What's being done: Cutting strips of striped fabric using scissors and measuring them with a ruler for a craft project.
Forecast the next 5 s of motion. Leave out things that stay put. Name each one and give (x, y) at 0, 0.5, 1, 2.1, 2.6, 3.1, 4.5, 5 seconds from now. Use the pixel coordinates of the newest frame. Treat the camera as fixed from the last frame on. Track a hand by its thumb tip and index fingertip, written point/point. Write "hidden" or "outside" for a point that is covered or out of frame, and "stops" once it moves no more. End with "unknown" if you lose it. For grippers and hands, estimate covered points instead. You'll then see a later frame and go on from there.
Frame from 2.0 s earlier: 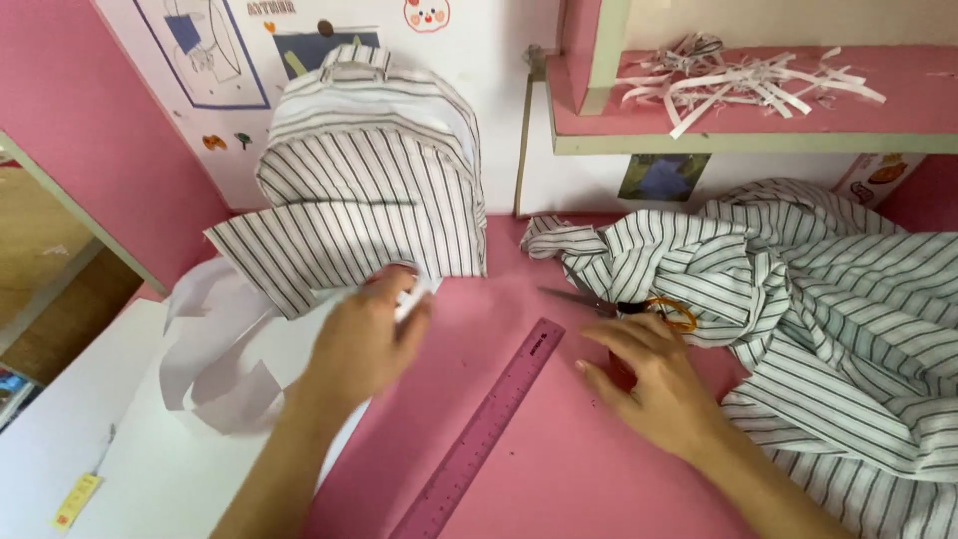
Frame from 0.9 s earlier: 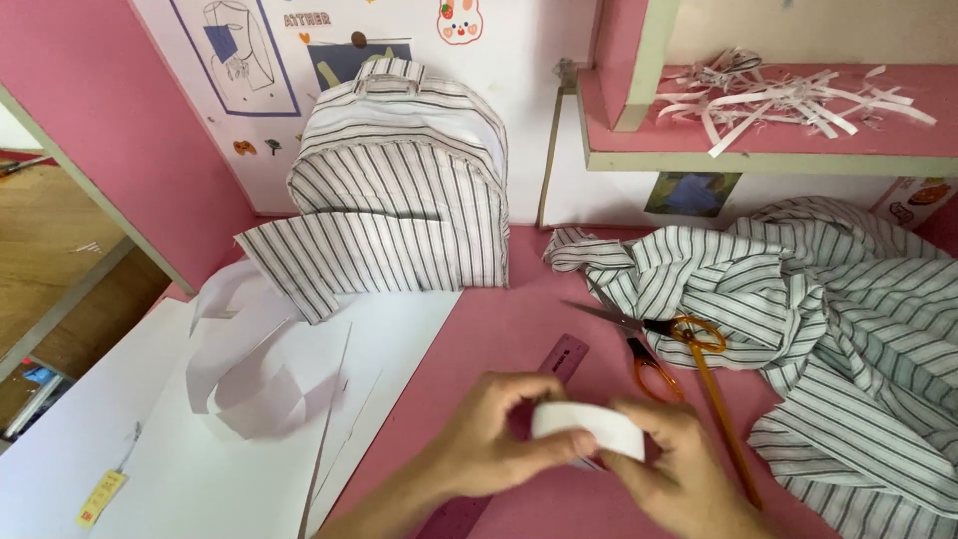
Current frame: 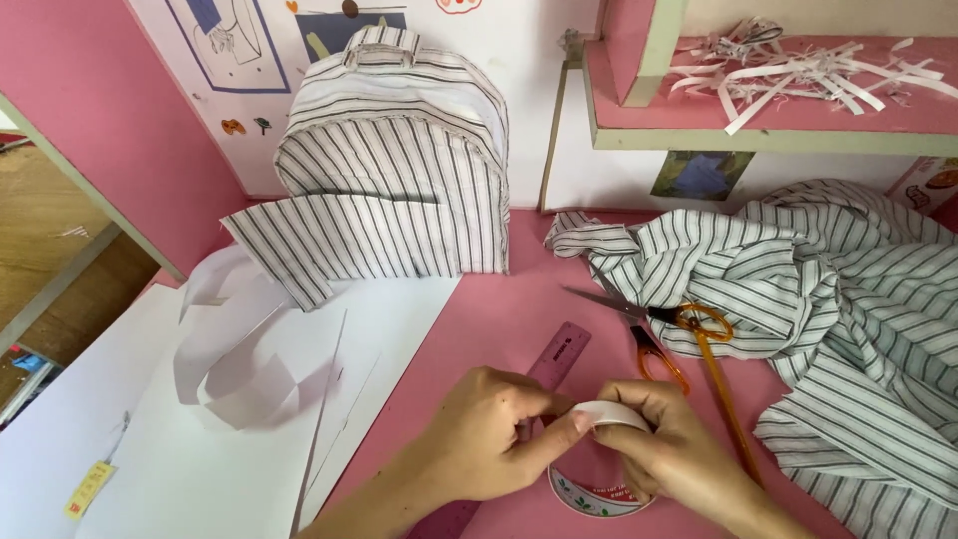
white tape roll: (602, 458) (611, 444) (649, 418) hidden (654, 434) stops
striped fabric panel: (338, 243) (338, 243) (434, 294) (559, 382) (577, 381) (584, 387) (572, 346) (594, 283)
left hand: (589, 420)/(533, 449) (404, 236)/(368, 168) (385, 213)/(387, 227) (524, 306)/(528, 308) (534, 306)/(536, 316) (569, 346)/(553, 359) (521, 377)/(558, 352) (542, 318)/(530, 302)
right hand: (588, 425)/(601, 443) (593, 410)/(598, 405) (623, 381)/(614, 354) (642, 378)/(627, 369) (685, 361)/(668, 353) (674, 371)/(619, 339) (685, 403)/(674, 371) (650, 380)/(638, 344)

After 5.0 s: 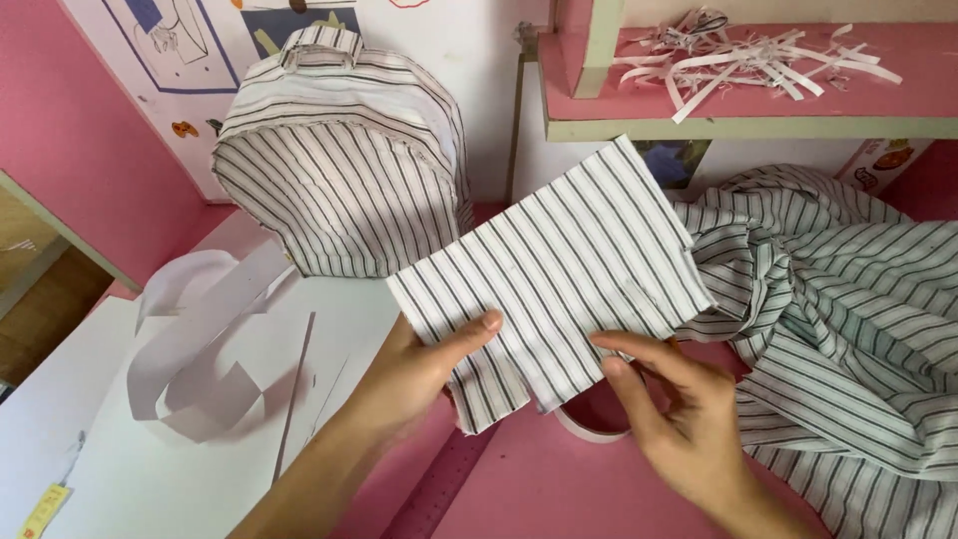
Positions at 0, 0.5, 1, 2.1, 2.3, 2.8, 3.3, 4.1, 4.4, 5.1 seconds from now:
white tape roll: (594, 412) (594, 412) (594, 412) (595, 384) (589, 347) (657, 330) (751, 278) (738, 307) stops
striped fabric panel: (551, 277) (543, 309) (557, 317) (465, 427) (484, 453) (527, 410) (515, 427) (492, 459) (494, 480) (526, 412)
left hand: (499, 315)/(491, 299) (466, 314)/(469, 316) (514, 355)/(523, 308) (446, 326)/(439, 344) (510, 382)/(498, 389) (526, 391)/(524, 341) (489, 339)/(494, 305) (502, 482)/(515, 394) (514, 460)/(517, 439) (474, 357)/(478, 297)
right hand: (609, 370)/(597, 335) (573, 394)/(573, 354) (638, 347)/(637, 321) (590, 442)/(602, 436) (592, 392)/(584, 380) (623, 365)/(621, 348) (701, 328)/(695, 278) (679, 353)/(626, 307) (675, 353)/(622, 280) (665, 342)/(621, 287)

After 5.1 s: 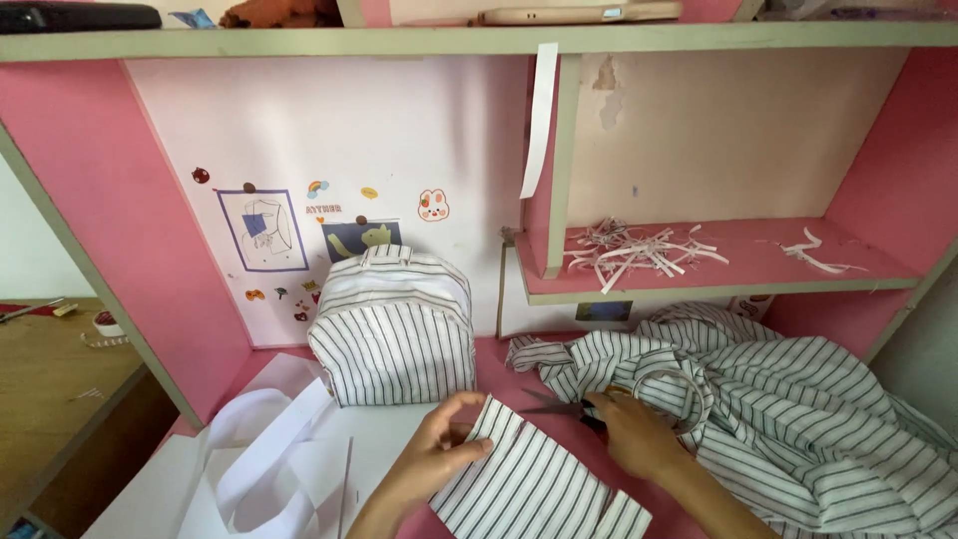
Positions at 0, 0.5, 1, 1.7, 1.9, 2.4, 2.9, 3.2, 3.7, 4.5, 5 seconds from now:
striped fabric panel: (531, 487) (525, 449) (482, 409) (511, 374) (517, 376) (514, 364) (515, 423) (512, 418) (512, 420) (522, 424) (522, 425)
left hand: (493, 448)/(492, 406) (472, 406)/(475, 409) (470, 400)/(458, 379) (484, 417)/(486, 394) (488, 418)/(486, 388) (476, 413)/(476, 382) (492, 457)/(506, 450) (492, 455)/(508, 437) (493, 455)/(507, 432) (493, 457)/(514, 416) (494, 458)/(509, 415)
right hand: (623, 434)/(587, 395) (573, 391)/(556, 381) (544, 415)/(530, 409) (554, 410)/(532, 401) (542, 414)/(528, 408) (532, 430)/(531, 428) (532, 488)/(517, 477) (536, 470)/(519, 465) (543, 471)/(524, 465) (604, 432)/(593, 408) (607, 439)/(593, 393)

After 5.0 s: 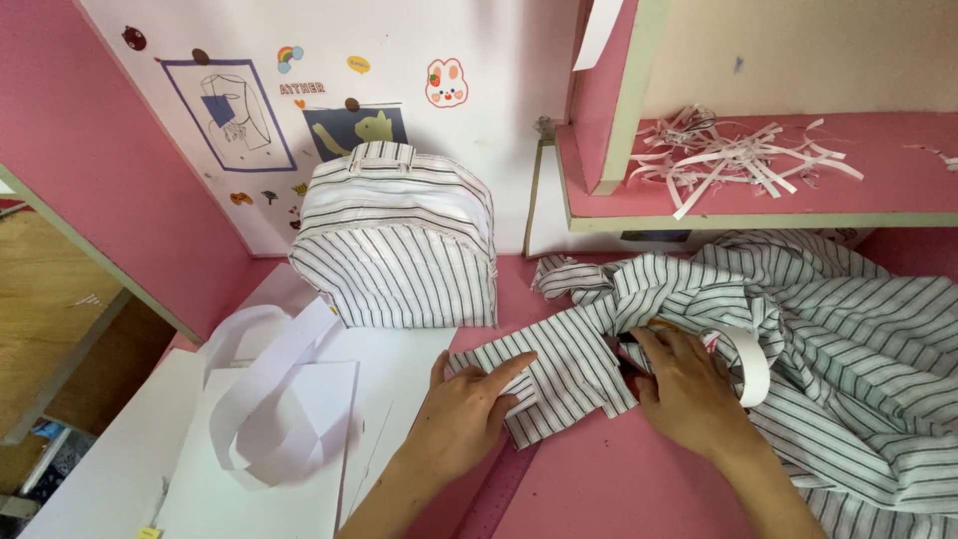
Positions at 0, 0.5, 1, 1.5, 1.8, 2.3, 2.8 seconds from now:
striped fabric panel: (546, 374) (549, 373) (547, 376) (549, 380) (549, 381) (590, 361) (590, 361)
orange-handled scissors: (632, 350) (646, 349) (741, 293) (647, 323) (639, 330) (632, 335) (709, 314)
left hand: (511, 402)/(531, 355) (509, 402)/(529, 358) (510, 402)/(527, 365) (509, 407)/(527, 384) (513, 415)/(530, 386) (517, 286)/(524, 274) (590, 44)/(594, 35)
right hand: (645, 383)/(635, 329) (662, 376)/(662, 339) (764, 313)/(778, 287) (671, 350)/(676, 302) (657, 359)/(664, 310) (613, 347)/(633, 314) (743, 363)/(711, 285)

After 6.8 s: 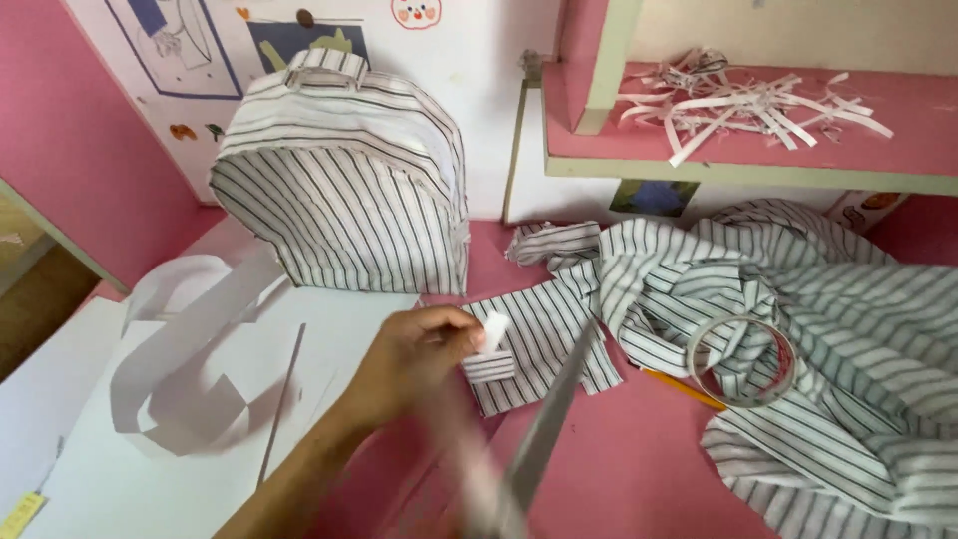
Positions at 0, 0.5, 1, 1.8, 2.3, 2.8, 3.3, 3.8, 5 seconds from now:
orange-handled scissors: hidden (509, 417) (507, 419) (509, 417) (519, 402) (509, 400) (518, 409) (528, 405) (604, 359)
short white tape strip: (493, 331) (455, 309) (466, 321) (461, 322) (463, 331) (404, 247) (401, 244) (396, 241) (535, 360)
thin white tape sliver: hidden hidden hidden hidden (494, 300) (454, 337) (432, 343) (441, 309) (503, 367)
left hand: (477, 336)/(484, 342) (450, 327)/(457, 316) (460, 339)/(466, 325) (458, 338)/(465, 322) (464, 336)/(469, 334) (434, 319)/(410, 263) (421, 319)/(399, 263) (435, 322)/(403, 261) (512, 392)/(524, 377)

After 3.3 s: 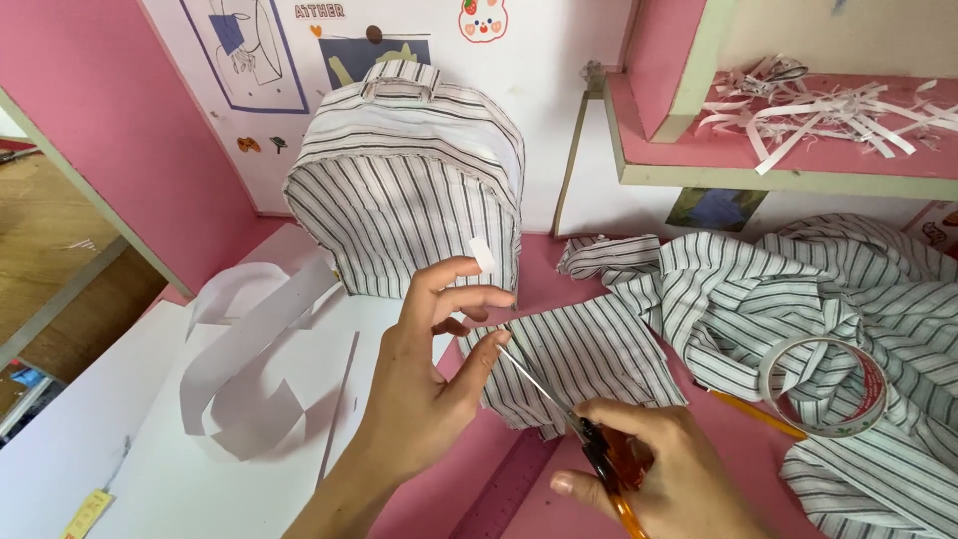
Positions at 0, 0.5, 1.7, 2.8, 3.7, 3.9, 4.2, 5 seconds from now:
orange-handled scissors: (587, 431) (601, 426) (687, 381) (672, 383) (585, 417) (584, 417) (585, 427) (580, 441)
short white tape strip: (482, 255) (473, 252) (609, 379) (587, 371) (554, 337) (556, 338) (554, 339) (535, 347)
thin white tape sliver: (512, 356) (517, 322) (586, 385) (549, 352) (490, 300) (488, 299) (488, 299) (507, 308)
left hand: (500, 332)/(479, 274) (512, 335)/(477, 273) (600, 411)/(607, 396) (561, 381)/(580, 389) (505, 330)/(556, 357) (505, 333)/(554, 357) (506, 336)/(552, 361) (516, 344)/(532, 372)
right hand: (554, 486)/(566, 426) (581, 484)/(569, 454) (608, 411)/(632, 386) (611, 398)/(619, 364) (558, 469)/(544, 426) (551, 468)/(546, 431) (547, 468)/(543, 434) (535, 471)/(540, 451)

